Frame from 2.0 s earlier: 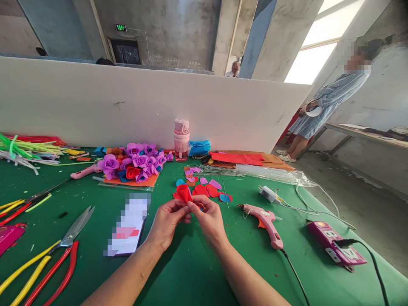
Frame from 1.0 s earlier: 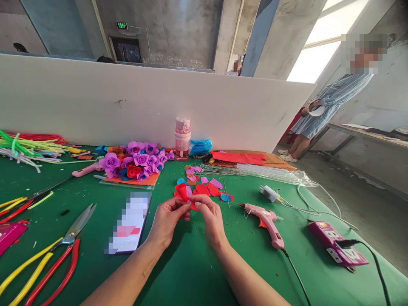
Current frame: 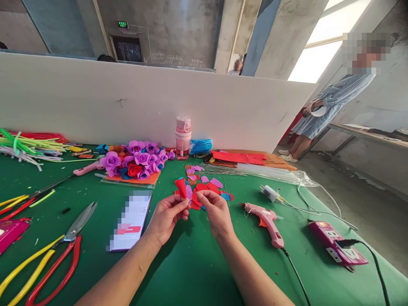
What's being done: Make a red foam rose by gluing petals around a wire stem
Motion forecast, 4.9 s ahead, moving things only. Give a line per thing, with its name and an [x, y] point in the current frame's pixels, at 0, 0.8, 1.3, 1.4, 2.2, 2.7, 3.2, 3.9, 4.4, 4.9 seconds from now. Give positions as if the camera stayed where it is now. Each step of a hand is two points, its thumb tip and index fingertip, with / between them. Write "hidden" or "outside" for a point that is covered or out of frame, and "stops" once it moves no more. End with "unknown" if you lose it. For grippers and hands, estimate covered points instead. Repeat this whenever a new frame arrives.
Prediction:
pink hot glue gun: [266, 218] [266, 218] [267, 219] [265, 217] [214, 207] [212, 208] [214, 207] [210, 207] stops
right hand: [197, 193]/[196, 195] [212, 199]/[210, 198] [269, 226]/[275, 231] [266, 225]/[273, 232] [220, 224]/[213, 215] [218, 226]/[211, 222] [219, 225]/[214, 220] [215, 224]/[209, 215] [217, 224]/[213, 222] [215, 223]/[210, 220]

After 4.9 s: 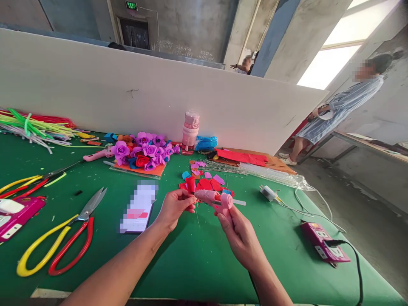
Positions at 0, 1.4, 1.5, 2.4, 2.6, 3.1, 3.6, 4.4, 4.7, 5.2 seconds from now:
red foam rose on wire stem: [191, 184] [187, 180] [188, 182] [195, 185] [195, 185] [196, 186] [194, 184] [183, 175] [193, 182] [199, 186]
pink hot glue gun: [217, 200] [269, 216] stops
left hand: [199, 199]/[194, 200] [197, 194]/[193, 195] [198, 196]/[193, 196] [203, 200]/[199, 200] [202, 200]/[198, 201] [203, 200]/[198, 202] [201, 197]/[196, 198] [191, 187]/[187, 189] [200, 195]/[197, 197] [203, 199]/[201, 201]
right hand: [220, 214]/[215, 212] [186, 191]/[186, 184] [186, 195]/[188, 187] [197, 194]/[197, 195] [201, 192]/[197, 194] [198, 193]/[197, 196] [208, 186]/[205, 190] [216, 184]/[209, 189] [202, 190]/[198, 188] [199, 196]/[201, 197]

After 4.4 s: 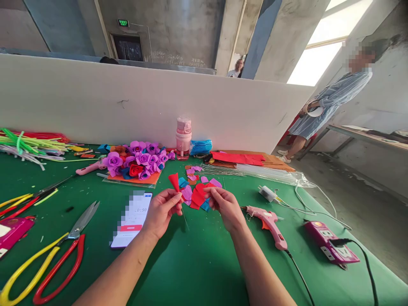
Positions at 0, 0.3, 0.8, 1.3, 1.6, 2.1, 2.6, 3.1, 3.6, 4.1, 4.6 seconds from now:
red foam rose on wire stem: [175, 183] [186, 190] [192, 193] [173, 182] [182, 182] [178, 186] [175, 187] [181, 183] [181, 183] [187, 180] [178, 186]
left hand: [183, 195]/[180, 197] [193, 203]/[191, 205] [197, 207]/[195, 209] [183, 195]/[181, 198] [186, 198]/[187, 197] [182, 194]/[183, 203] [184, 197]/[180, 199] [183, 199]/[184, 193] [184, 198]/[179, 201] [181, 194]/[180, 198] [183, 196]/[181, 204]
right hand: [209, 190]/[203, 195] [195, 197]/[191, 195] [192, 204]/[195, 205] [186, 205]/[185, 211] [184, 209]/[184, 215] [183, 213]/[183, 219] [181, 215]/[180, 215] [183, 210]/[184, 213] [183, 210]/[183, 213] [186, 208]/[186, 211] [182, 213]/[182, 216]

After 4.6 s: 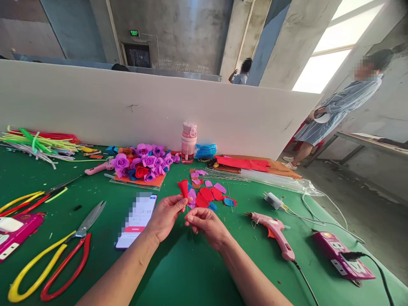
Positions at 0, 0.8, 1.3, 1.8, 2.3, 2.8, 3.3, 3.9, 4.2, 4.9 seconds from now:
red foam rose on wire stem: [184, 189] [184, 188] [186, 187] [207, 175] [200, 178] [178, 196] [191, 208] stops
left hand: [189, 199]/[187, 207] [190, 203]/[191, 199] [192, 205]/[192, 202] [188, 199]/[187, 203] [193, 207]/[186, 210] [189, 203]/[190, 201] [189, 203]/[198, 195] [190, 205]/[201, 198] [191, 204]/[199, 198] [190, 204]/[198, 195]
right hand: [187, 216]/[187, 220] [187, 216]/[188, 218] [188, 215]/[189, 217] [203, 200]/[202, 202] [200, 201]/[200, 203] [196, 207]/[197, 198] [215, 196]/[222, 209] [212, 199]/[213, 202] [208, 201]/[205, 198] [200, 207]/[196, 202]

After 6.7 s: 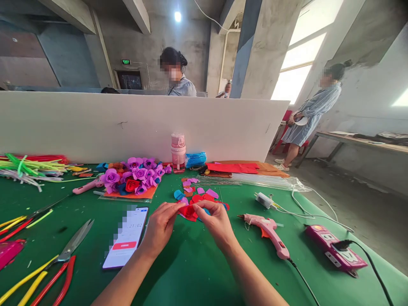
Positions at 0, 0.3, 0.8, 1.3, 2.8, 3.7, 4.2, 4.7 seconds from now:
red foam rose on wire stem: [187, 211] [187, 210] [184, 209] [185, 208] [188, 218] [177, 210] [183, 212] [181, 210]
right hand: [193, 205]/[189, 212] [193, 204]/[191, 212] [192, 205]/[191, 210] [193, 204]/[191, 209] [192, 210]/[190, 214] [192, 205]/[184, 204] [191, 206]/[189, 204] [190, 206]/[186, 208]

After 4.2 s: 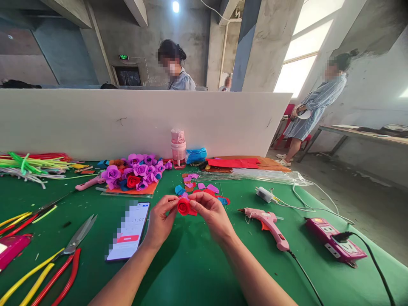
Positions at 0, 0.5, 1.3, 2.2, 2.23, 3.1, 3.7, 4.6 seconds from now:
red foam rose on wire stem: [184, 207] [181, 204] [176, 192] [188, 200] [188, 200] [187, 201] [186, 200] [182, 194]
left hand: [181, 204]/[186, 204] [178, 203]/[182, 201] [183, 205]/[188, 205] [188, 214]/[192, 217] [188, 214]/[192, 217] [187, 208]/[189, 207] [183, 206]/[187, 206] [185, 206]/[188, 209]
right hand: [191, 200]/[189, 198] [190, 200]/[187, 203] [191, 199]/[188, 203] [198, 200]/[194, 197] [199, 200]/[194, 198] [202, 194]/[194, 199] [211, 188]/[201, 193] [200, 194]/[197, 196]

